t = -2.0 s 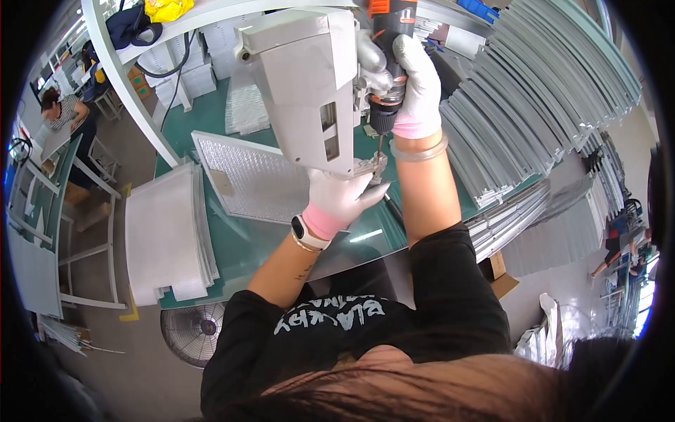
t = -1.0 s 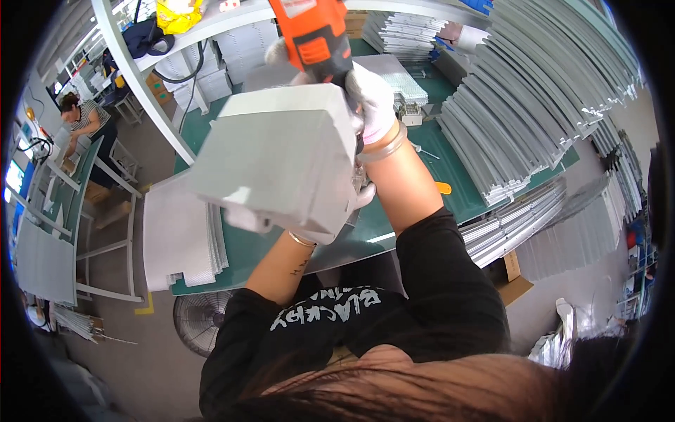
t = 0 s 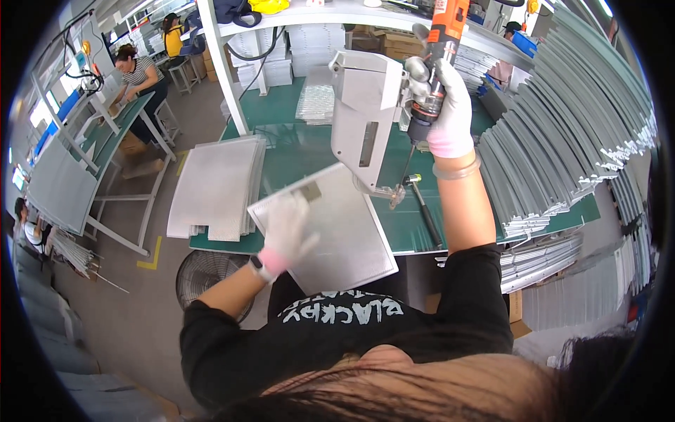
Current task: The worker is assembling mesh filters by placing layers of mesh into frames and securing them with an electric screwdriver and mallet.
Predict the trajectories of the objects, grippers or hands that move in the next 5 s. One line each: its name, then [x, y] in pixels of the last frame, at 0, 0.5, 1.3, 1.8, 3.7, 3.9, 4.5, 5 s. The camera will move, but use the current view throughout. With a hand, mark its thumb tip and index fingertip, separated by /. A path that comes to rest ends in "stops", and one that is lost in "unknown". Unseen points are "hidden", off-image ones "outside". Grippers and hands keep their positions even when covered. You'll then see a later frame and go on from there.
orange electric screwdriver with grey screw feeder: [406, 95] [407, 144] [399, 176] [397, 174] [456, 42] stops
framed metal mesh filter: [327, 232] [371, 268] [383, 275] [386, 274] [267, 240] [288, 221] [533, 234] hidden
left hand: [315, 231]/[310, 206] [374, 257]/[366, 249] [386, 270]/[389, 254] [383, 269]/[387, 249] [200, 169]/[217, 155] [214, 151]/[231, 141] [238, 210]/[214, 200] [237, 216]/[213, 201]
right hand: [443, 62]/[416, 33] [446, 121]/[428, 85] [424, 183]/[401, 145] [426, 175]/[390, 138] [402, 211]/[382, 227] [378, 221]/[360, 228] [601, 287]/[610, 262] unknown

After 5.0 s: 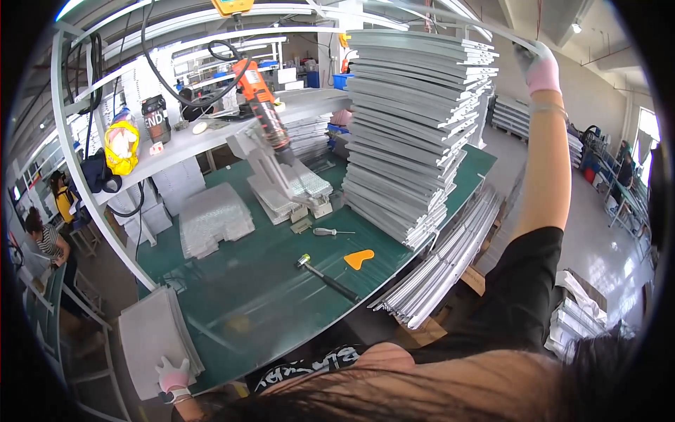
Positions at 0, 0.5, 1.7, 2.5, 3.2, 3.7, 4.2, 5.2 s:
fine grey notched mesh sheet: [153, 338] [158, 330] [239, 310] [246, 309] [246, 309] [246, 309] [246, 309] [251, 311]
shiny notched mesh sheet: [214, 216] [214, 216] [214, 216] [196, 200] [234, 288] [228, 297] [245, 305] [242, 307]
shiny notched mesh sheet: hidden hidden hidden hidden hidden [234, 308] [169, 341] [167, 338]
left hand: [186, 364]/[160, 358] [186, 364]/[159, 360] [282, 346]/[268, 339] [168, 215]/[163, 210] [226, 340]/[206, 329] [218, 348]/[198, 336] [146, 367]/[125, 353] [244, 345]/[218, 335]

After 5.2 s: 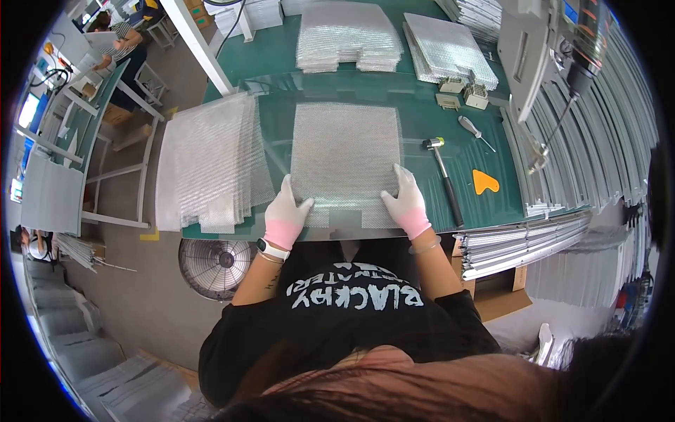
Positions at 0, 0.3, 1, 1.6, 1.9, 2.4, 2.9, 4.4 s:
fine grey notched mesh sheet: [346, 169] [344, 167] [357, 164] [378, 150] [378, 150] [378, 150] [378, 150] hidden
shiny notched mesh sheet: [346, 169] [344, 167] [358, 163] [378, 150] [378, 150] [378, 150] [378, 150] hidden
shiny notched mesh sheet: [449, 49] [449, 49] [449, 49] [449, 49] [456, 46] [451, 41] [339, 92] [365, 152]
left hand: [312, 200]/[287, 174] [310, 199]/[285, 173] [324, 210]/[308, 186] [335, 205]/[321, 185] [334, 201]/[320, 181] [333, 190]/[321, 168] [350, 175]/[342, 149] [335, 185]/[325, 153]
right hand: [385, 192]/[399, 164] [383, 192]/[396, 163] [398, 192]/[407, 165] [430, 66]/[446, 65] [435, 70]/[452, 67] [464, 65]/[477, 57] [386, 206]/[408, 164] [415, 158]/[422, 149]

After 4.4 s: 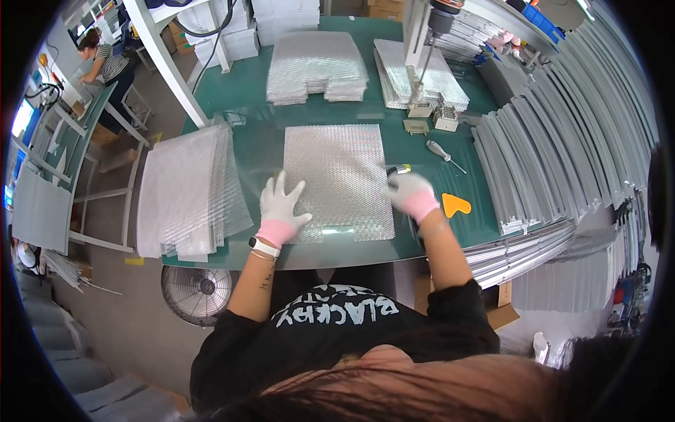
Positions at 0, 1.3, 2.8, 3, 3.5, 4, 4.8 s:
shiny notched mesh sheet: [337, 181] [335, 208] [343, 220] [339, 225] [340, 219] [330, 187] [330, 187]
small grey-green latch: [416, 127] [342, 274] [366, 289] [367, 285] [359, 273] [338, 227] [338, 227]
left hand: [308, 213]/[299, 182] [311, 265]/[319, 265] [367, 265]/[379, 234] [371, 273]/[379, 247] [357, 251]/[367, 234] [347, 297]/[354, 286] [350, 282]/[356, 261]
right hand: [388, 187]/[396, 178] [349, 273]/[340, 272] [377, 274]/[368, 273] [374, 275]/[376, 267] [352, 270]/[346, 269] [402, 267]/[402, 264] [327, 312]/[324, 292]

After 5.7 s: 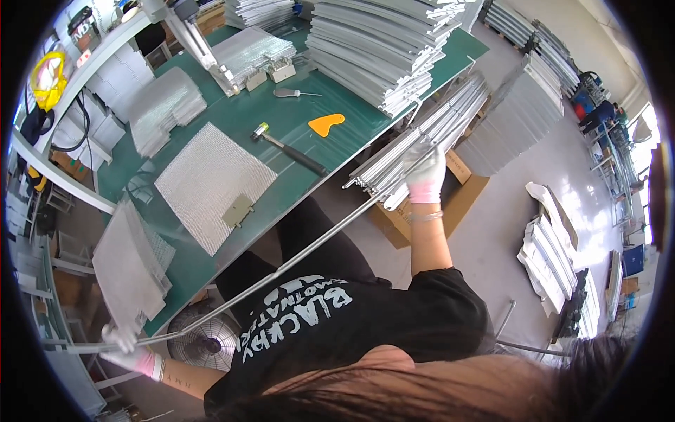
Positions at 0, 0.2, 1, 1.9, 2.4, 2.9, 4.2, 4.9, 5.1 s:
shiny notched mesh sheet: [213, 185] [213, 185] [213, 185] [203, 173] [219, 167] [220, 167] [129, 86] [190, 176] [199, 185]
small grey-green latch: [238, 210] [238, 210] [238, 210] [222, 203] [242, 199] [244, 197] [182, 164] [216, 217] [221, 222]
bendable aluminium frame strip: [290, 264] [296, 280] [308, 244] [314, 221] [325, 213] [328, 216] [259, 162] [262, 166] [267, 175]
left hand: [102, 350]/[105, 336] [135, 296]/[164, 286] [268, 234]/[279, 223] [257, 170]/[263, 168] [257, 212]/[262, 201] [203, 222]/[195, 210] [146, 206]/[141, 201] [161, 224]/[153, 213] [171, 234]/[162, 220]
right hand: [434, 144]/[426, 145] [447, 118]/[437, 121] [273, 201]/[266, 184] [276, 187]/[269, 166] [271, 163]/[275, 166] [285, 159]/[288, 161] [234, 113]/[236, 112] [243, 140]/[240, 134] [253, 151]/[248, 144]

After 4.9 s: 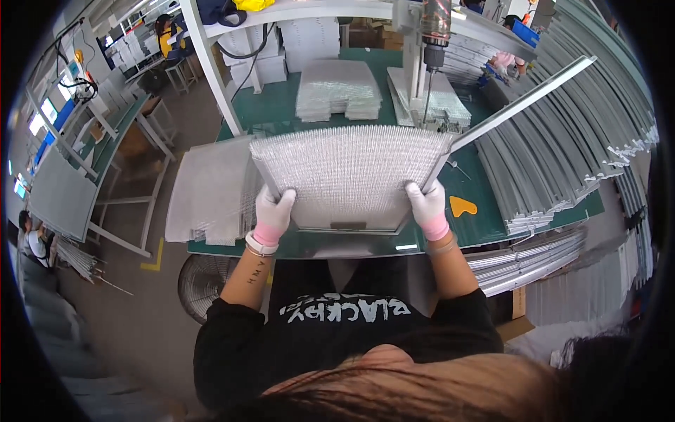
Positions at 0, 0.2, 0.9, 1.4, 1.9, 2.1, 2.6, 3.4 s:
shiny notched mesh sheet: [350, 177] [350, 189] [348, 275] [349, 281] [351, 238] [348, 193] [350, 187] [344, 195]
bendable aluminium frame strip: [409, 213] [406, 221] [411, 238] [415, 245] [451, 225] [444, 168] [447, 164] [376, 168]
left hand: [291, 189]/[289, 175] [291, 202]/[290, 185] [308, 261]/[320, 248] [338, 249]/[350, 236] [284, 219]/[318, 219] [277, 203]/[278, 193] [284, 190]/[281, 186] [288, 185]/[286, 177]
right hand: [408, 182]/[408, 174] [408, 195]/[406, 185] [448, 291]/[433, 276] [443, 303]/[431, 288] [445, 231]/[434, 235] [427, 176]/[421, 173] [423, 173]/[479, 139] [420, 175]/[388, 151]

